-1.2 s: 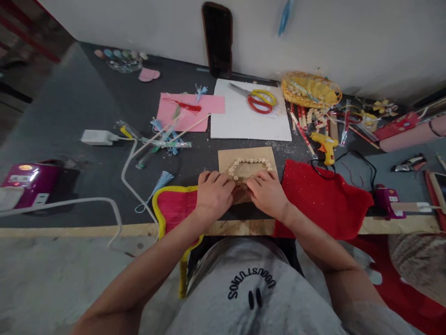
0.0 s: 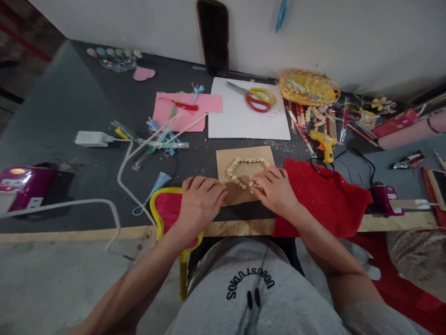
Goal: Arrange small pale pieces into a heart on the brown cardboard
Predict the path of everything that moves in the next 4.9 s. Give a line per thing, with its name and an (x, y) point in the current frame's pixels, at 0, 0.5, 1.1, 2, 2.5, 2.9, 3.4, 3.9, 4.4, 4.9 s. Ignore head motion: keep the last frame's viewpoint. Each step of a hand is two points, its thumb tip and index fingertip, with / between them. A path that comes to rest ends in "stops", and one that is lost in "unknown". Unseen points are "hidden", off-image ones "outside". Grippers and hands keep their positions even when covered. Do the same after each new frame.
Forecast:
left hand: (223, 189)/(222, 191) (221, 198)/(229, 199) stops
right hand: (251, 187)/(251, 182) (255, 191)/(254, 192) (254, 192)/(252, 191) (259, 177)/(256, 178) (257, 172)/(254, 174) (249, 189)/(247, 190) (250, 191)/(250, 192) (251, 191)/(250, 187) (275, 185)/(271, 185) (266, 191)/(268, 183)

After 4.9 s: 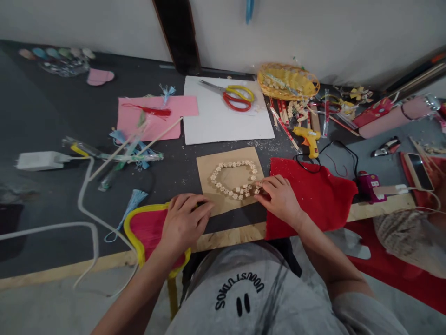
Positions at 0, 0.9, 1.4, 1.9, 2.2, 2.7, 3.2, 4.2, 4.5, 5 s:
small pale wooden piece: hidden (252, 180) (268, 169) (268, 169) (268, 169) (268, 169) (268, 169) (268, 169) (268, 169) (260, 181)
small pale wooden piece: hidden hidden hidden (250, 187) (254, 186) (266, 179) (266, 179) (267, 179) (267, 179) hidden
right hand: (255, 194)/(256, 186) (249, 183)/(247, 184) (258, 185)/(255, 186) (251, 188)/(251, 188) (255, 186)/(255, 185) (269, 180)/(267, 180) (251, 187)/(245, 188) (278, 173)/(273, 172) (270, 170)/(269, 171) (263, 184)/(258, 186)

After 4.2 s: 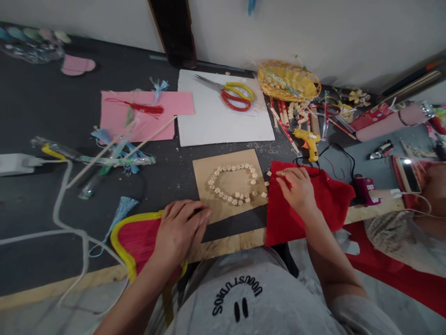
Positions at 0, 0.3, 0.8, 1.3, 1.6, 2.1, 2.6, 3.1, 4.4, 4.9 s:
small pale wooden piece: (269, 173) (269, 173) (261, 185) hidden hidden hidden hidden hidden hidden hidden
small pale wooden piece: (264, 195) (264, 195) (264, 195) (264, 195) (264, 195) (264, 195) (264, 195) (255, 186) hidden hidden
right hand: (279, 178)/(274, 176) (271, 174)/(269, 175) (264, 189)/(258, 190) (253, 183)/(257, 183) (256, 181)/(257, 182) (264, 180)/(263, 180) (273, 185)/(269, 184) (255, 186)/(255, 186) (254, 183)/(252, 178) (260, 196)/(255, 194)

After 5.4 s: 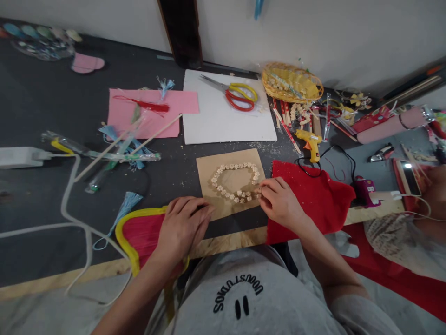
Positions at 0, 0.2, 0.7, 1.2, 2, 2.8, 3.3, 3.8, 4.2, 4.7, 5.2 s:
left hand: (206, 210)/(213, 210) (206, 211)/(212, 210) (207, 211)/(213, 209) (205, 211)/(214, 210) (207, 211)/(213, 209) (207, 212)/(213, 210) (208, 213)/(214, 212) (245, 185)/(244, 186) (246, 182)/(243, 186) (245, 183)/(242, 186) (264, 188)/(261, 190)
right hand: (259, 196)/(256, 194) (249, 195)/(246, 192) (238, 193)/(240, 194) (262, 186)/(260, 186) (237, 204)/(239, 203) (229, 202)/(232, 197) (270, 189)/(267, 188) (255, 194)/(257, 192) (262, 191)/(261, 191) (262, 191)/(261, 189) (265, 195)/(262, 192)

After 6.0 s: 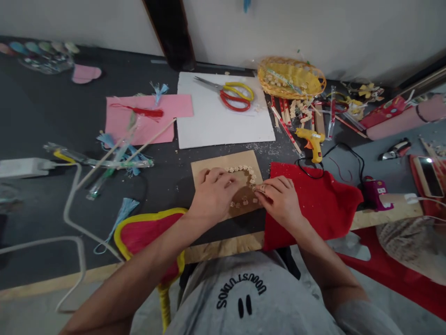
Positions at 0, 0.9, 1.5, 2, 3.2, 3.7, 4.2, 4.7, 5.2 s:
small pale wooden piece: hidden hidden hidden hidden hidden hidden (258, 192) (266, 186) (266, 186)
left hand: (233, 188)/(241, 186) (232, 194)/(240, 196) (231, 192)/(241, 194) (230, 192)/(241, 195) (235, 194)/(240, 195) (235, 195)/(237, 197) (235, 194)/(239, 194) (240, 195)/(244, 197) (243, 191)/(246, 193)
right hand: (256, 191)/(256, 191) (252, 200)/(252, 200) (266, 193)/(261, 191) (268, 197)/(266, 197) (252, 197)/(253, 200) (255, 195)/(248, 198) (259, 194)/(256, 196) (267, 197)/(261, 194) (260, 204)/(255, 203)

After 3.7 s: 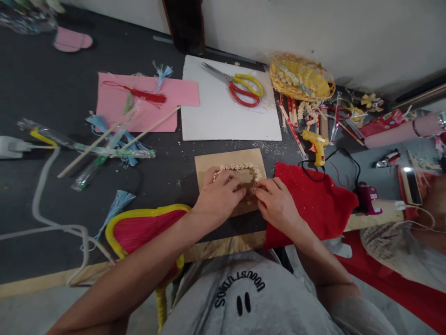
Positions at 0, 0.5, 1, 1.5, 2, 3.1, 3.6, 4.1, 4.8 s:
small pale wooden piece: hidden (263, 191) (271, 186) stops
left hand: (239, 193)/(241, 195) (240, 192)/(243, 192) (245, 194)/(248, 196) (249, 189)/(250, 191) (249, 187)/(249, 190) (225, 174)/(229, 175) (225, 174)/(228, 175) (226, 176)/(230, 176) (223, 172)/(228, 173)
right hand: (259, 195)/(252, 197) (265, 194)/(261, 195) (272, 197)/(266, 193) (265, 204)/(260, 202) (258, 206)/(255, 204) (251, 203)/(252, 202) (249, 199)/(251, 203) (251, 200)/(252, 203) (264, 203)/(266, 203)

